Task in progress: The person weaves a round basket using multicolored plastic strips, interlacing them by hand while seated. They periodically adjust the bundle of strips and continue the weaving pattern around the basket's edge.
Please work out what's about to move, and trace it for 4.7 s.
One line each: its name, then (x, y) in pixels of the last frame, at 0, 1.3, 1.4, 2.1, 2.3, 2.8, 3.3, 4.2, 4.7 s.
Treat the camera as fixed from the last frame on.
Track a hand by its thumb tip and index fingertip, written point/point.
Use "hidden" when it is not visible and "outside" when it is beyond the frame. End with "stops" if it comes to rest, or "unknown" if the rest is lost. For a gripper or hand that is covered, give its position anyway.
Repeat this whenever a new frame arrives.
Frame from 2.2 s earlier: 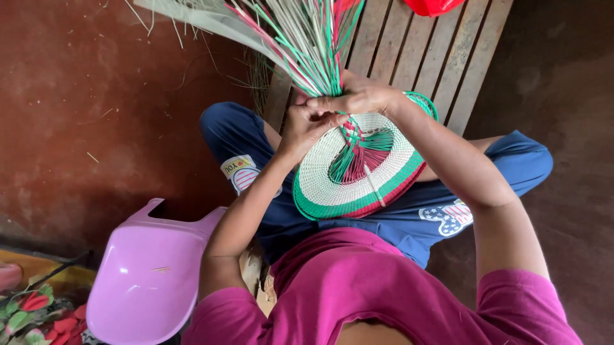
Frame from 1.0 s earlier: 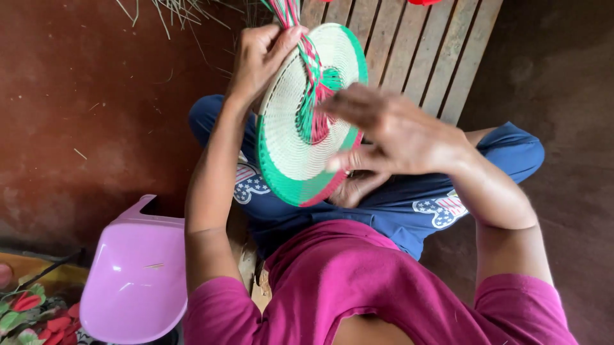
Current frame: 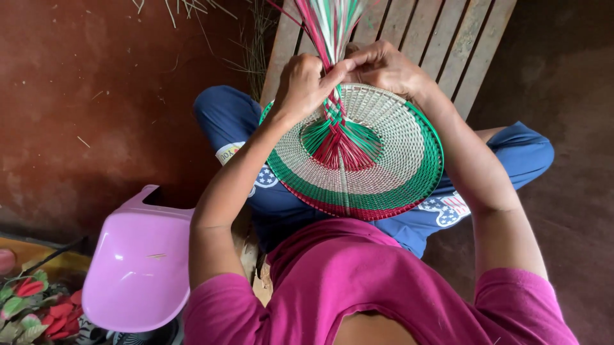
round woven green, white and red piece with loose strips: (342, 142) (351, 141) (345, 139) (351, 151) (353, 150) (359, 143) (372, 160) (349, 136) (334, 128)
left hand: (348, 66)/(313, 85) (375, 62)/(373, 68) (380, 53)/(384, 61) (385, 87)/(383, 96) (383, 77)/(384, 96) (379, 78)/(358, 90) (402, 107)/(393, 107) (356, 70)/(346, 72) (318, 63)/(311, 63)
right hand: (341, 80)/(333, 75) (394, 33)/(395, 46) (392, 35)/(394, 46) (400, 61)/(397, 75) (402, 60)/(400, 75) (412, 84)/(406, 89) (362, 58)/(362, 67) (346, 75)/(345, 63) (319, 50)/(310, 62)

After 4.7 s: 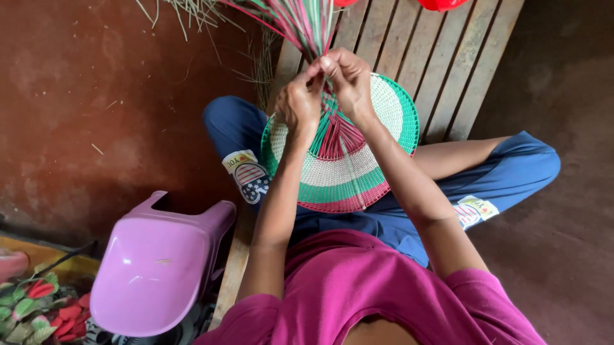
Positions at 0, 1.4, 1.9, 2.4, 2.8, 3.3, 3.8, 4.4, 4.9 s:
round woven green, white and red piece with loose strips: (338, 134) (309, 86) (301, 77) (286, 83) (304, 94) (308, 93) (312, 96) (316, 98) (310, 102)
left hand: (322, 71)/(316, 72) (291, 19)/(284, 34) (285, 5)/(278, 12) (266, 14)/(259, 32) (290, 30)/(284, 33) (292, 46)/(285, 46) (302, 48)/(294, 46) (307, 46)/(302, 48) (296, 55)/(293, 48)
right hand: (322, 59)/(314, 70) (317, 79)/(309, 85) (326, 74)/(317, 80) (314, 72)/(304, 77) (325, 51)/(328, 41) (317, 63)/(319, 66) (304, 43)/(311, 43) (323, 5)/(328, 23) (303, 61)/(310, 71)

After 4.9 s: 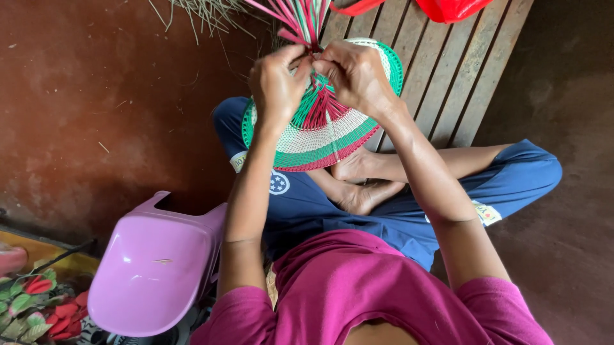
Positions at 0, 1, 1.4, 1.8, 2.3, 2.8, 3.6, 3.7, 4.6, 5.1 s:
round woven green, white and red piece with loose strips: (322, 102) (333, 121) (329, 123) (353, 121) (369, 60) (348, 62) (347, 62) (346, 59) (359, 59) (368, 63)
left hand: (311, 56)/(308, 49) (329, 85)/(330, 77) (310, 87)/(313, 75) (311, 78)/(311, 66) (320, 74)/(321, 67) (305, 60)/(304, 48) (313, 64)/(308, 75) (313, 61)/(308, 71) (318, 70)/(313, 72) (338, 79)/(334, 77)
right hand: (319, 62)/(325, 71) (328, 71)/(350, 79) (317, 69)/(338, 76) (314, 72)/(315, 49) (325, 93)/(325, 99) (325, 134)/(311, 141) (321, 145)/(322, 147) (326, 138)/(327, 140) (341, 91)/(341, 94) (328, 91)/(337, 87)

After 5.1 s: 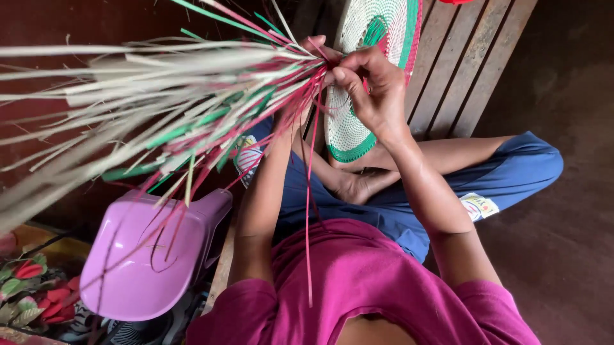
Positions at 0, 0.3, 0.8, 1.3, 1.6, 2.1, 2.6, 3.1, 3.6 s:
round woven green, white and red piece with loose strips: (374, 48) (367, 49) (350, 102) (351, 129) (349, 140) (357, 136) (354, 137) (357, 141) (357, 141)
left hand: (340, 65)/(336, 62) (344, 76)/(342, 71) (322, 66)/(322, 56) (329, 84)/(332, 64) (331, 95)/(338, 76) (344, 88)/(348, 79) (328, 90)/(325, 93) (329, 92)/(330, 96) (336, 97)/(325, 105)
right hand: (330, 78)/(340, 74) (331, 77)/(326, 75) (330, 91)/(319, 82) (341, 48)/(347, 52) (398, 19)/(390, 20) (368, 19)/(369, 23) (333, 88)/(341, 81) (335, 93)/(341, 86) (337, 91)/(335, 90)

